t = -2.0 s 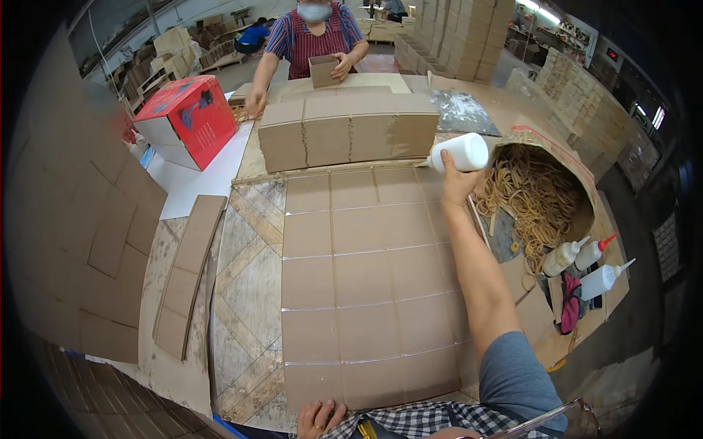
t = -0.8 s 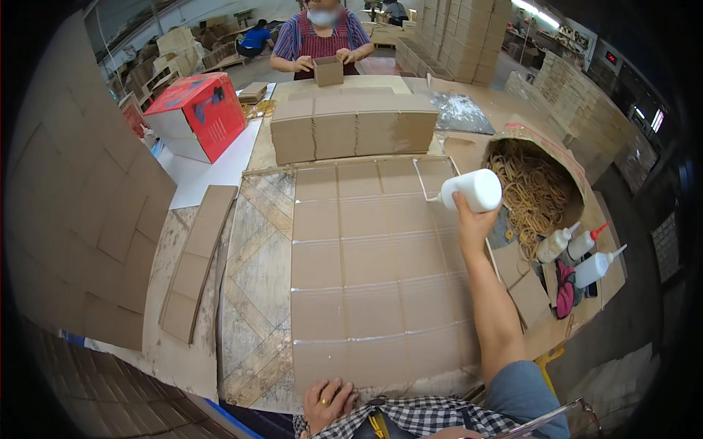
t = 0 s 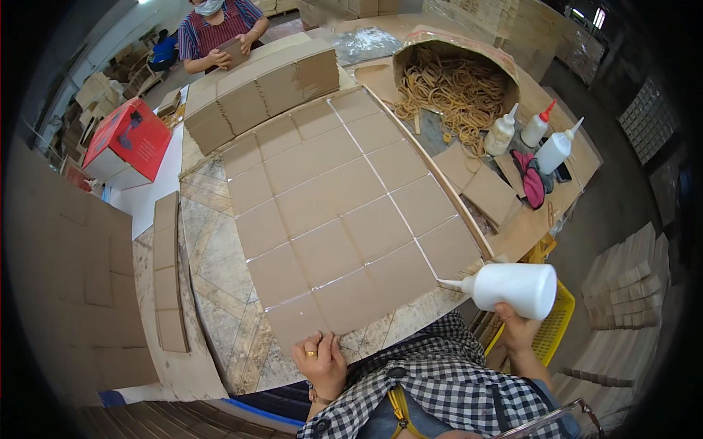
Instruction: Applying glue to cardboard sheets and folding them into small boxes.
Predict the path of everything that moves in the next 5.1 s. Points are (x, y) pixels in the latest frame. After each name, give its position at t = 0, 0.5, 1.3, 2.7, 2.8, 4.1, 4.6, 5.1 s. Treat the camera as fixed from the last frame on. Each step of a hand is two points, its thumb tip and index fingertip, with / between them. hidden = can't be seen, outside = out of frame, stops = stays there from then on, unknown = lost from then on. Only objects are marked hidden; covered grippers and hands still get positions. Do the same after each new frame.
white glue bottle: (512, 290) (430, 134) (323, 88) hidden hidden (447, 234) (476, 219) (516, 247)
left hand: (334, 340)/(330, 337) (339, 341)/(333, 336) (345, 346)/(342, 339) (338, 321)/(333, 320) (338, 319)/(332, 320) (346, 320)/(342, 316) (347, 324)/(347, 320) (149, 379)/(137, 375)
right hand: (498, 304)/(520, 274) (424, 129)/(434, 122) (307, 92)/(339, 76) (419, 278)/(419, 246) (417, 276)/(414, 243) (480, 228)/(438, 221) (501, 228)/(477, 206) (541, 255)/(522, 235)

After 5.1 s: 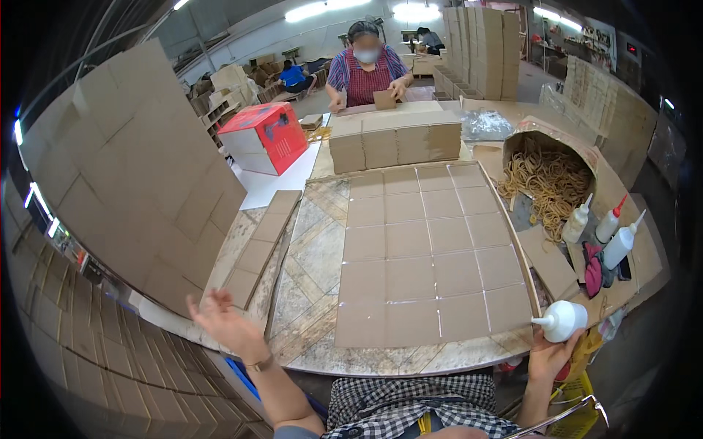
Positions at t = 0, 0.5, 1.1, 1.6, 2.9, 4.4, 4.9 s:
white glue bottle: (561, 320) (560, 307) (557, 331) (549, 346) (509, 348) (405, 151) (415, 192)
left hand: (205, 298)/(192, 292) (382, 351)/(383, 341) (365, 358)/(367, 352) (367, 355)/(368, 351) (364, 355)/(362, 350) (375, 365)/(371, 357) (369, 356)/(368, 350)
right hand: (581, 329)/(570, 311) (576, 318)/(567, 299) (548, 343)/(565, 327) (530, 358)/(555, 337) (482, 365)/(513, 331) (390, 152)/(421, 146) (399, 195)/(435, 182)

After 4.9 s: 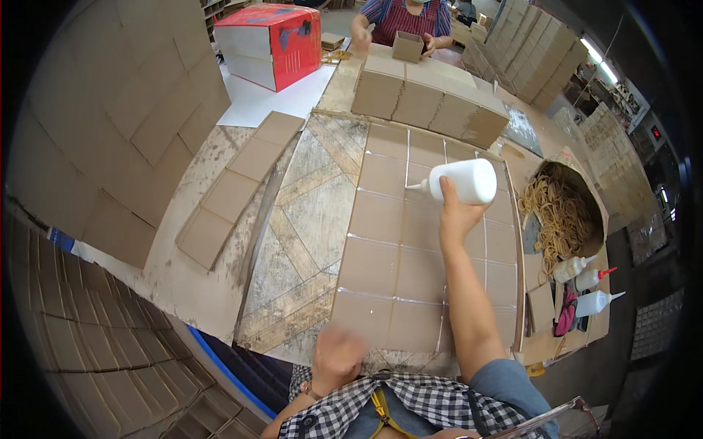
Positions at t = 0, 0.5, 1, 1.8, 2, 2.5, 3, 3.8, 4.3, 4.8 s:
white glue bottle: (461, 182) (464, 322) (470, 368) (528, 319) (568, 289) (554, 188) (542, 169) (560, 225) (565, 287) (561, 343)
left hand: (362, 349)/(362, 343) (362, 348)/(362, 343) (361, 345)/(361, 340) (357, 348)/(355, 344) (356, 346)/(353, 342) (349, 353)/(345, 347) (346, 358)/(338, 350) (349, 351)/(345, 348) (347, 349)/(357, 340) (345, 344)/(354, 337)
right hand: (445, 179)/(483, 180) (441, 321)/(463, 307) (456, 374)/(482, 347) (541, 333)/(526, 307) (566, 291)/(564, 282) (535, 177)/(555, 198) (524, 163)/(547, 183) (540, 218)/(562, 233) (542, 282)/(563, 288) (537, 342)/(556, 341)

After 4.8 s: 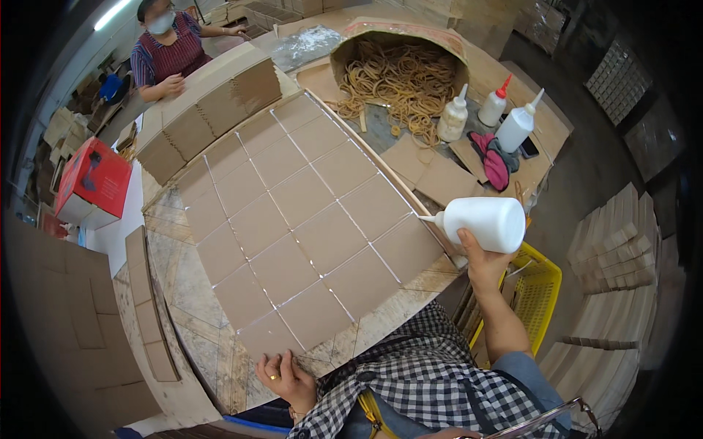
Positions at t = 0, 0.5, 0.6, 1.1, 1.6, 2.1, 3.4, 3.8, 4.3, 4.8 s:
white glue bottle: (482, 224) (511, 262) (517, 265) (556, 220) (528, 187) (543, 163) (539, 170) stops
creased cardboard box-wall strip: (338, 299) (338, 299) (338, 299) (338, 299) (338, 299) (338, 299) (347, 328) (349, 330) (350, 332) (343, 340)
square cardboard base panel: (445, 181) (445, 181) (445, 181) (445, 181) (445, 181) (445, 181) (430, 175) (340, 296) (296, 360) (297, 356)
left hand: (290, 362)/(288, 354) (287, 362)/(285, 353) (286, 362)/(285, 352) (285, 359)/(282, 352) (286, 358)/(279, 351) (277, 366)/(262, 350) (310, 396)/(308, 384) (317, 397)/(320, 391) (295, 386)/(297, 376) (303, 391)/(300, 383)
right hand: (462, 232)/(489, 210) (483, 270)/(507, 247) (490, 274)/(513, 251) (568, 229)/(552, 210) (529, 192)/(517, 174) (543, 170)/(535, 153) (445, 173)/(438, 163) (370, 288)/(361, 283) (322, 362)/(300, 358) (328, 358)/(310, 355)

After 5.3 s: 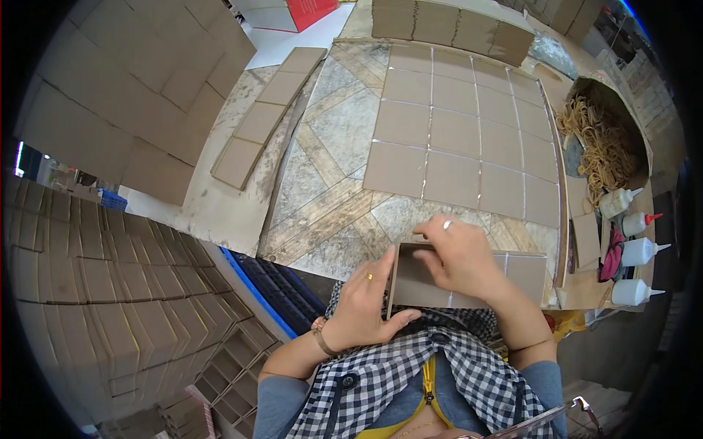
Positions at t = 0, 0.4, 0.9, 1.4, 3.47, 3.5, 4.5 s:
creased cardboard box-wall strip: (450, 285) (468, 284) (487, 270) (470, 255) (479, 262) stops
square cardboard base panel: (417, 246) (436, 250) (472, 235) (482, 222) hidden hidden hidden
tan rubber band: hidden hidden hidden hidden (495, 238) (493, 240) (484, 227)
left hand: (412, 307)/(391, 247) (395, 300)/(416, 241) (436, 284)/(454, 225) (464, 289)/(459, 208) (468, 246)/(461, 212) (470, 246)/(464, 212) (426, 210)/(429, 212)
right hand: (423, 255)/(424, 236) (499, 324)/(498, 316) (524, 304)/(535, 286) (504, 295)/(521, 255) (467, 207)/(465, 191) (467, 206)/(466, 188) (531, 225)/(537, 212)

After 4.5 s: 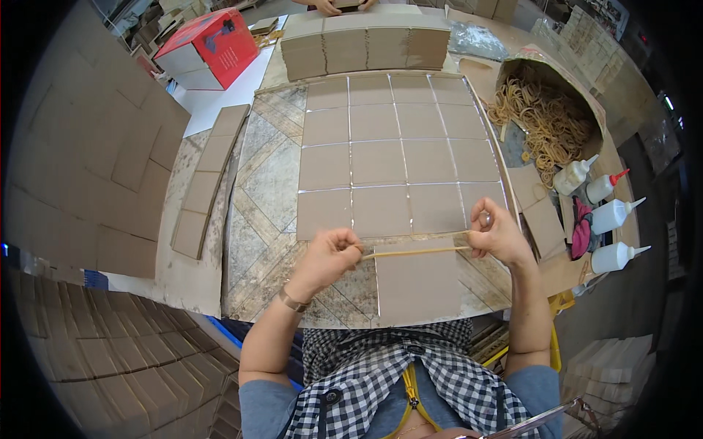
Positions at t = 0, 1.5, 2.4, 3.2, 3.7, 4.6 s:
creased cardboard box-wall strip: (417, 283) (410, 299) (428, 290) (428, 290) (426, 283) (355, 296)
square cardboard base panel: hidden (405, 285) (421, 288) (421, 288) (418, 286) (370, 292)
tan rubber band: hidden hidden hidden (420, 333) (426, 263) hidden
left hand: (357, 249)/(360, 250) (363, 278)/(358, 247) (335, 287)/(324, 258) (358, 318)/(365, 283) (375, 265)/(387, 224) (344, 313)/(327, 288)
right hand: (469, 235)/(474, 221) (438, 319)/(432, 289) (548, 178)/(549, 176) (480, 324)/(486, 308) (476, 263)/(467, 242) (408, 282)/(412, 237)

